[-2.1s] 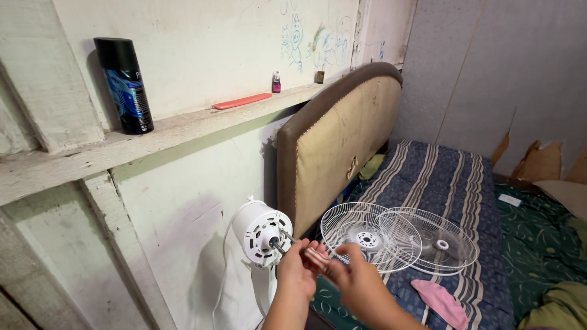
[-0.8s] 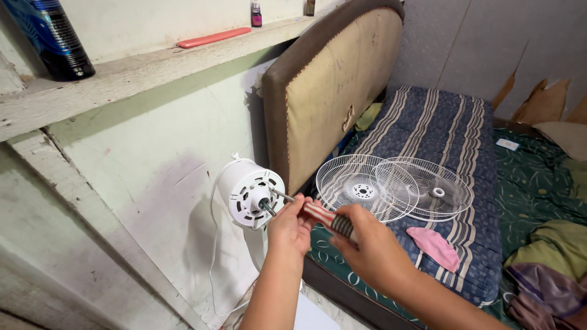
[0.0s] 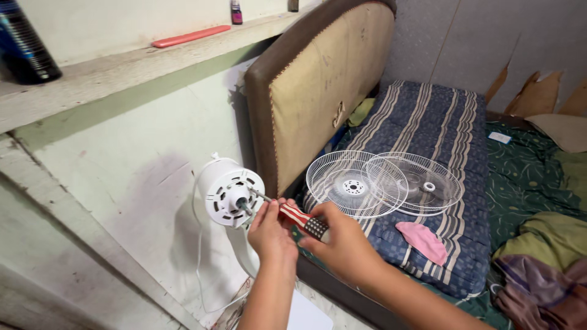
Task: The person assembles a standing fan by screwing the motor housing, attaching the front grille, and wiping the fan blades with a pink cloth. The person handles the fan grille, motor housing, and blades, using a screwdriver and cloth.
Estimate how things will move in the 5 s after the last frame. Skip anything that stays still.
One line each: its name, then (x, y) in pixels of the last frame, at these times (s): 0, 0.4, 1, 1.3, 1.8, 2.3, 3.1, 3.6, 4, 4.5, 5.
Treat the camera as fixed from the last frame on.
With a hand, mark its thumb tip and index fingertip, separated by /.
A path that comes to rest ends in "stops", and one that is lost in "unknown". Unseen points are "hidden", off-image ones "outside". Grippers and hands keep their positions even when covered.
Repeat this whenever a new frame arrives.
screwdriver with stars-and-stripes handle: (294, 215) (330, 239) (477, 211) (452, 226) (424, 231) (431, 200) (350, 241) (306, 265) (300, 273) (280, 291) (276, 268)
left hand: (273, 203)/(270, 201) (311, 212)/(315, 204) (428, 190)/(428, 192) (424, 190)/(422, 194) (415, 199)/(414, 202) (409, 196)/(412, 202) (296, 193)/(298, 193) (248, 205)/(255, 209) (249, 216)/(257, 219) (241, 226)/(249, 227) (244, 217)/(251, 216)
right hand: (311, 221)/(308, 225) (353, 243)/(341, 261) (461, 212)/(463, 212) (449, 230)/(449, 228) (431, 236)/(430, 233) (426, 210)/(430, 207) (343, 262)/(352, 247) (298, 286)/(313, 271) (295, 281)/(304, 289) (272, 273)/(266, 295) outside/(278, 279)

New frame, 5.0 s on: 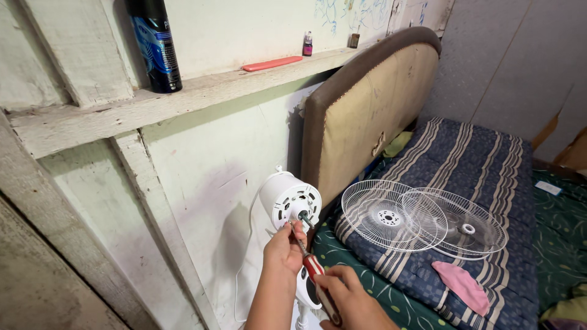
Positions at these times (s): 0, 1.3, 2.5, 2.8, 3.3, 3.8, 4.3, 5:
screwdriver with stars-and-stripes handle: (314, 270) (316, 250) (312, 249) (315, 248) (309, 250) (311, 249) (308, 264) (311, 247)
left hand: (287, 223)/(294, 223) (279, 216)/(275, 217) (305, 225)/(307, 231) (310, 226)/(310, 231) (305, 228)/(304, 240) (302, 236)/(308, 239) (311, 238)/(310, 241) (306, 243)/(307, 240)
right hand: (329, 327)/(318, 278) (334, 256)/(337, 255) (310, 272)/(323, 251) (308, 272)/(319, 244) (304, 278)/(319, 256) (308, 273)/(333, 264) (300, 304)/(311, 256) (323, 254)/(323, 260)

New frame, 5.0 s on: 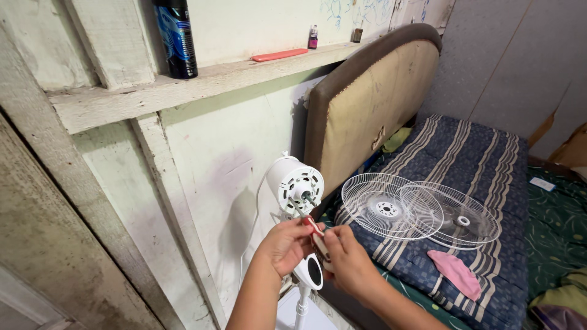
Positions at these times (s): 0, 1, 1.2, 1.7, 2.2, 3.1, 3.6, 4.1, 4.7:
screwdriver with stars-and-stripes handle: (314, 229) (313, 235) (316, 227) (319, 227) (315, 234) (331, 236) (331, 236) (332, 235) (335, 225)
left hand: (309, 226)/(310, 224) (310, 218)/(312, 224) (307, 218)/(313, 220) (315, 222)/(318, 219) (319, 226)/(314, 231) (323, 224)/(323, 222) (320, 222)/(322, 220) (330, 222)/(325, 228) (333, 224)/(333, 219)
right hand: (325, 234)/(325, 241) (310, 266)/(318, 239) (313, 244)/(332, 234) (316, 250)/(332, 232) (315, 242)/(329, 247) (345, 248)/(349, 260) (333, 256)/(353, 250) (341, 246)/(350, 242) (355, 228)/(341, 244)

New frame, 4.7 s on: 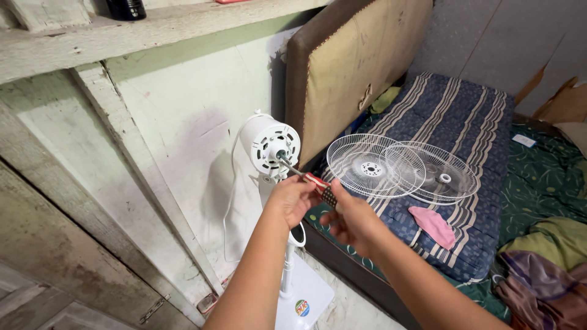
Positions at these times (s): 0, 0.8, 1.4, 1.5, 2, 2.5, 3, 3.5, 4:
screwdriver with stars-and-stripes handle: (315, 182) (311, 184) (314, 198) (314, 197) (312, 192) (323, 172) (320, 175) (314, 174) (320, 174)
left hand: (312, 182)/(313, 177) (302, 179)/(307, 179) (311, 184)/(311, 185) (313, 186)/(310, 188) (309, 185)/(309, 185) (318, 166)/(320, 159) (313, 167)/(314, 160) (308, 164)/(310, 159) (317, 155)/(318, 163)
right hand: (333, 183)/(321, 201) (328, 181)/(313, 195) (310, 210)/(336, 194) (312, 220)/(326, 200) (317, 203)/(324, 202) (323, 197)/(340, 185) (323, 197)/(334, 179) (308, 189)/(324, 177) (322, 192)/(337, 181)

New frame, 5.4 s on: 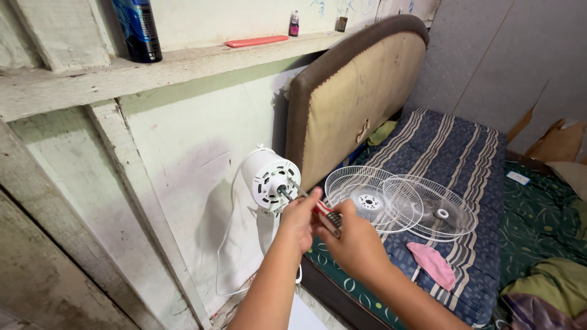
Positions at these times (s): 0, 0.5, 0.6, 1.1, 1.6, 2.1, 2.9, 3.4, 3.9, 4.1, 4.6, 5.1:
screwdriver with stars-and-stripes handle: (321, 209) (320, 204) (319, 204) (323, 205) (309, 204) (305, 203) (307, 205) (304, 206) (302, 206) (301, 206) (356, 222) (446, 248)
left hand: (317, 191)/(317, 200) (315, 201)/(318, 200) (314, 200)/(318, 200) (315, 201)/(320, 203) (299, 194)/(308, 198) (292, 194)/(303, 195) (309, 195)/(310, 197) (307, 188)/(306, 196) (308, 191)/(307, 198) (307, 192)/(304, 199) (351, 200)/(355, 204) (418, 233)/(412, 234)
right hand: (320, 231)/(337, 214) (326, 215)/(334, 220) (326, 214)/(335, 219) (330, 218)/(346, 220) (312, 221)/(331, 214) (305, 218)/(323, 213) (303, 228)/(331, 200) (305, 244)/(312, 201) (300, 229)/(322, 219) (300, 228)/(321, 219) (347, 254)/(373, 222) (440, 259)/(442, 260)

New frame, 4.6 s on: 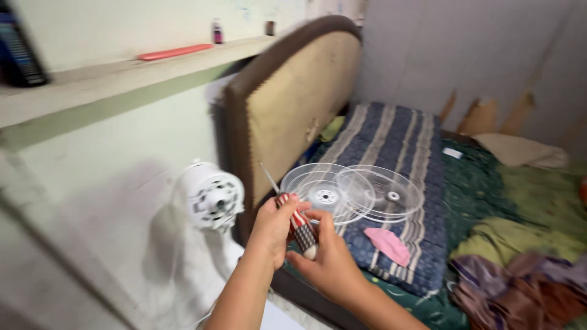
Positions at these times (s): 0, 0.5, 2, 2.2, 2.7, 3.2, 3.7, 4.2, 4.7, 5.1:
screwdriver with stars-and-stripes handle: (295, 218) (398, 226) hidden hidden hidden hidden hidden hidden hidden hidden
white rear fan grille with perforated hub: (326, 195) (326, 195) (342, 183) (353, 176) (338, 178) (248, 224) (225, 214) (229, 212) stops
left hand: (293, 197)/(298, 200) (370, 217)/(366, 218) (312, 217)/(308, 219) (302, 207)/(288, 206) (270, 211)/(265, 209) (127, 328)/(133, 320) (119, 326)/(126, 319) (128, 310)/(127, 310) (110, 272)/(109, 275) (98, 252)/(104, 247)
right hand: (285, 252)/(303, 215) (393, 237)/(396, 237) (365, 220)/(362, 218) (382, 206)/(379, 203) (387, 189)/(375, 186) (329, 185)/(318, 190) (308, 167)/(299, 172) (300, 154)/(292, 159) (300, 151)/(293, 152) (293, 137)/(289, 136)

